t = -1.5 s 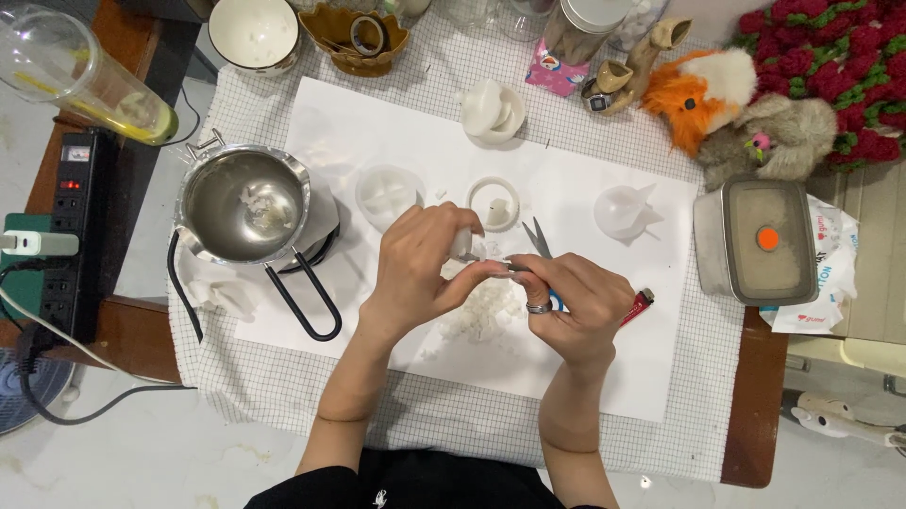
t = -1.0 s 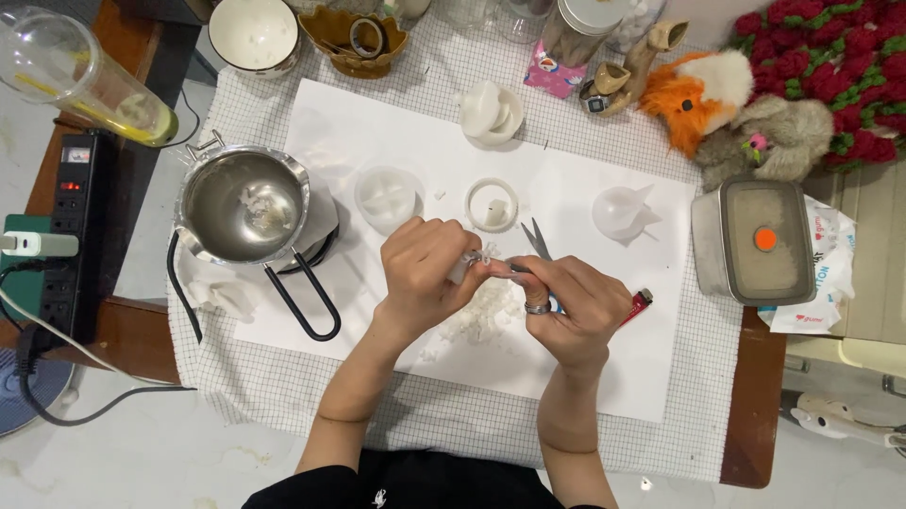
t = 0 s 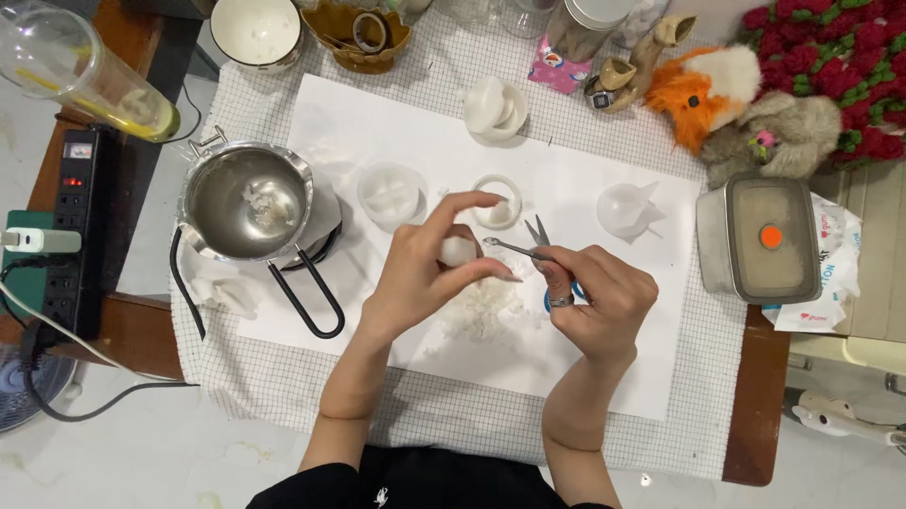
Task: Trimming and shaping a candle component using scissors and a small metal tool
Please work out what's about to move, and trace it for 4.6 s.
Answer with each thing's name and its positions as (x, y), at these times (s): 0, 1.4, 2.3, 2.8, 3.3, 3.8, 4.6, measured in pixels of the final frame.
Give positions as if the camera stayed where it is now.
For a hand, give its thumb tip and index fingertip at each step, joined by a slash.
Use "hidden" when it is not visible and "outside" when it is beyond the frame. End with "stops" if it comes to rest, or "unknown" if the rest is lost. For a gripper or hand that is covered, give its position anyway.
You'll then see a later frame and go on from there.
white wax candle piece: (457, 250) (479, 283) (468, 268) (466, 253) (483, 267) (478, 255) (478, 258)
thin metal carving tool: (527, 252) (531, 283) (527, 276) (520, 275) (522, 283) (522, 281) (531, 281)
left hand: (507, 272)/(495, 205) (522, 277)/(491, 287) (522, 285)/(482, 270) (521, 284)/(484, 254) (527, 290)/(502, 272) (524, 287)/(497, 256) (530, 287)/(497, 259)
right hand: (541, 251)/(540, 252) (535, 282)/(537, 278) (532, 275)/(533, 272) (529, 277)/(528, 275) (531, 284)/(532, 280) (532, 278)/(534, 280) (543, 282)/(543, 281)

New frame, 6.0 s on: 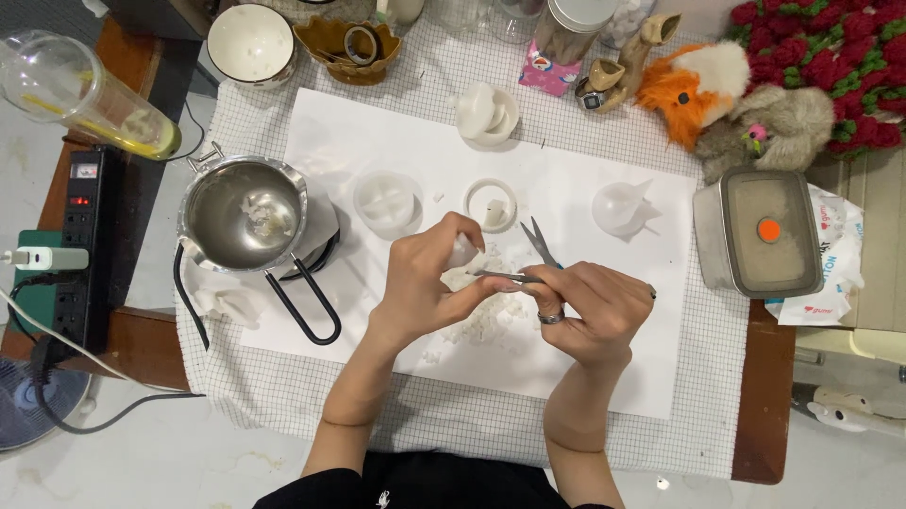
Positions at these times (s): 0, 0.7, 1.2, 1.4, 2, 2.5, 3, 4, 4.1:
white wax candle piece: (462, 252) (472, 267) (458, 244) (467, 245) (466, 262) (464, 265) (472, 257) (460, 250) (461, 250)
thin metal carving tool: (517, 277) (524, 269) (532, 265) (522, 271) stops
left hand: (514, 280)/(479, 250) (515, 262)/(482, 271) (498, 268)/(481, 216) (506, 276)/(496, 227) (501, 270)/(479, 266) (507, 269)/(483, 263) (505, 271)/(490, 254) (511, 273)/(481, 256) (508, 270)/(479, 249)

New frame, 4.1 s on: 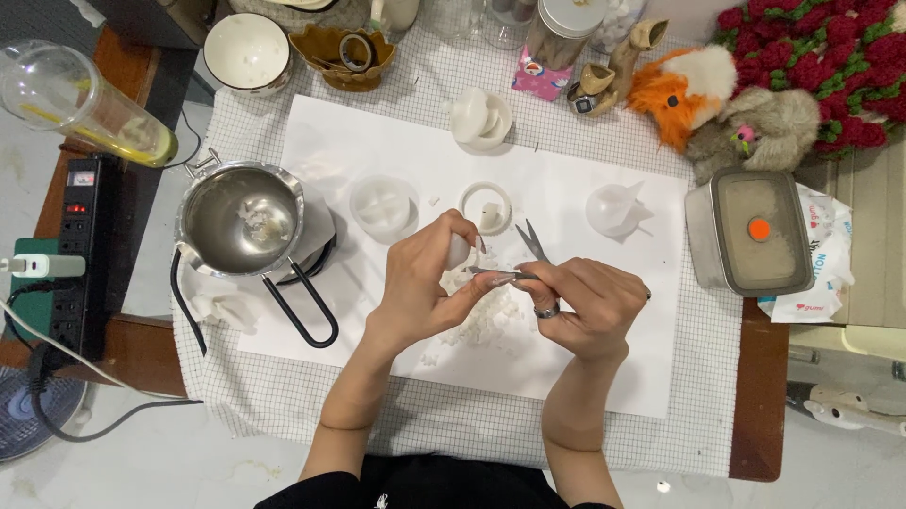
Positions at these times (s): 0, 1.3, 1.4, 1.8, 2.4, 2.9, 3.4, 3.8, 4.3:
white wax candle piece: (456, 252) (455, 278) (450, 275) (447, 266) (446, 279) (441, 285) (444, 264) (450, 255) (459, 273)
thin metal carving tool: (517, 274) (515, 272) (512, 269) (509, 283) (509, 285) (502, 283) (501, 263) (522, 265) (521, 270)
left hand: (502, 271)/(473, 251) (494, 267)/(462, 282) (493, 263)/(463, 280) (499, 291)/(479, 268) (493, 281)/(466, 290) (491, 279)/(459, 290) (487, 252)/(464, 256) (496, 257)/(487, 244) (514, 270)/(515, 268)
right hand: (520, 275)/(524, 272) (519, 274)/(521, 271) (512, 273)/(516, 268) (509, 282)/(514, 279) (512, 284)/(517, 279) (504, 284)/(510, 271) (497, 266)/(502, 269) (524, 262)/(531, 269) (526, 266)/(529, 270)

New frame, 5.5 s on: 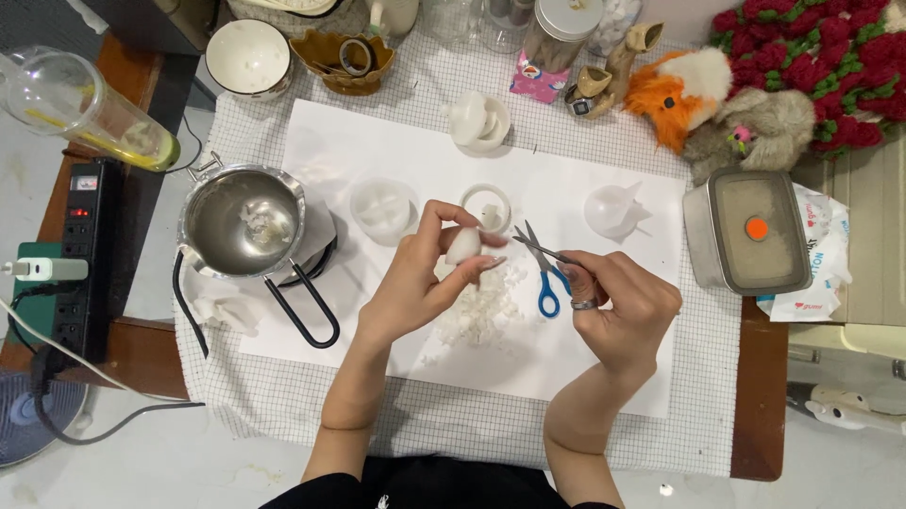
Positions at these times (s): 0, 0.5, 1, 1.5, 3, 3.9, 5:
white wax candle piece: (463, 246) (455, 236) (458, 253) (460, 263) (451, 290) (453, 297) (459, 277)
thin metal carving tool: (549, 253) (520, 271) (508, 274) (510, 286) (513, 299) stops
left hand: (491, 261)/(471, 231) (433, 236)/(468, 199) (498, 278)/(498, 224) (506, 292)/(494, 247) (507, 303)/(477, 290) (498, 282)/(482, 295) (499, 288)/(481, 269)
right hand: (568, 256)/(566, 262) (528, 270)/(530, 265) (519, 277)/(518, 271) (522, 286)/(521, 279) (522, 299)/(525, 288) (523, 290)/(522, 279) (524, 296)/(526, 287)

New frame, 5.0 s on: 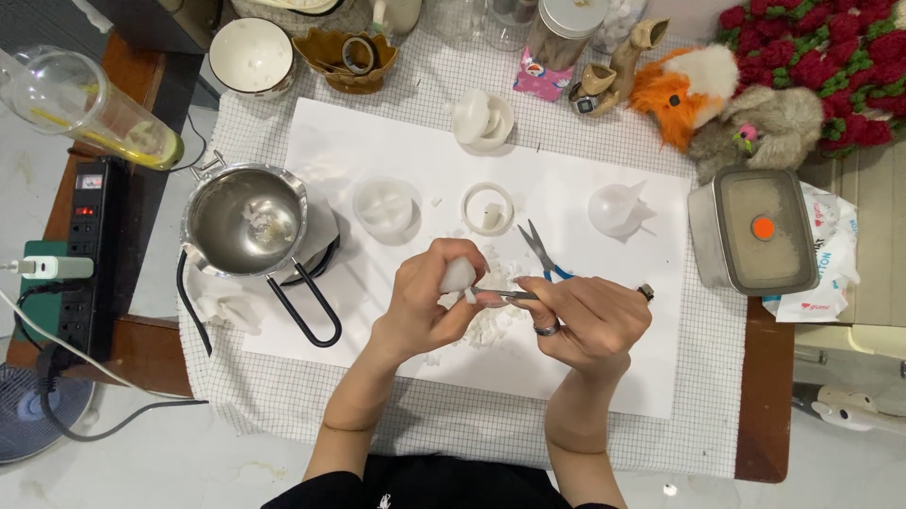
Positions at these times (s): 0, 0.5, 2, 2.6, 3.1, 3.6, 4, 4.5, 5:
left hand: (497, 287)/(479, 267) (498, 290)/(478, 284) (504, 284)/(477, 285) (499, 287)/(472, 259) (503, 292)/(477, 285) (499, 277)/(474, 286) (499, 300)/(474, 275) (505, 302)/(478, 277) (506, 307)/(477, 292)

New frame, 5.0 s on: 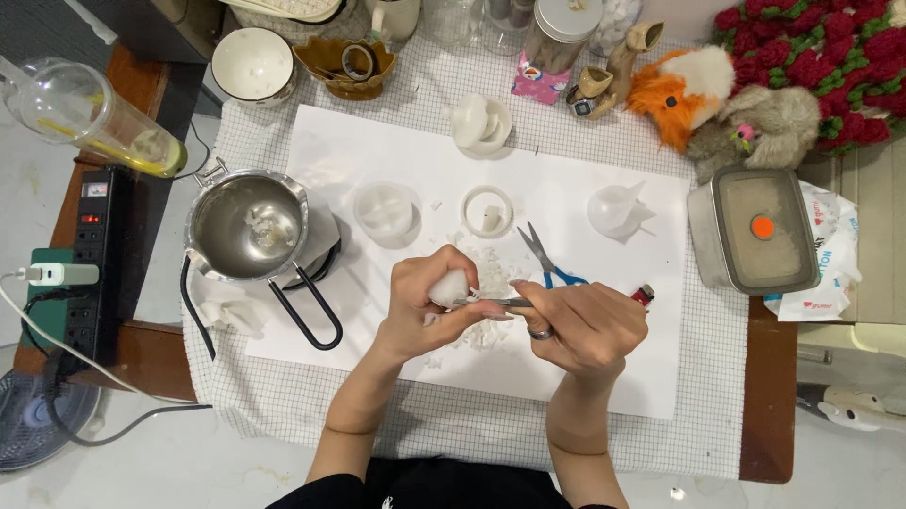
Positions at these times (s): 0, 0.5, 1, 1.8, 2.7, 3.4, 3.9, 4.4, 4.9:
white wax candle piece: (449, 288) (445, 293) (446, 293) (439, 290) (440, 269) (463, 248) (459, 229) (455, 236) (464, 246)
thin metal carving tool: (510, 301) (509, 301) (511, 297) (505, 285) (504, 269) (477, 283) (496, 293) (542, 265) (525, 281)
left hand: (504, 308)/(475, 293) (501, 303)/(469, 299) (499, 294)/(465, 295) (485, 275)/(459, 283) (487, 253)/(483, 239) (496, 245)/(485, 219) (503, 249)/(471, 193) (483, 265)/(478, 200) (479, 268)/(485, 213)
right hand: (517, 303)/(521, 289) (515, 302)/(518, 283) (520, 296)/(518, 277) (504, 287)/(508, 269) (511, 269)/(500, 277) (450, 299)/(468, 274) (455, 307)/(477, 276) (534, 261)/(530, 254) (529, 282)/(518, 261)

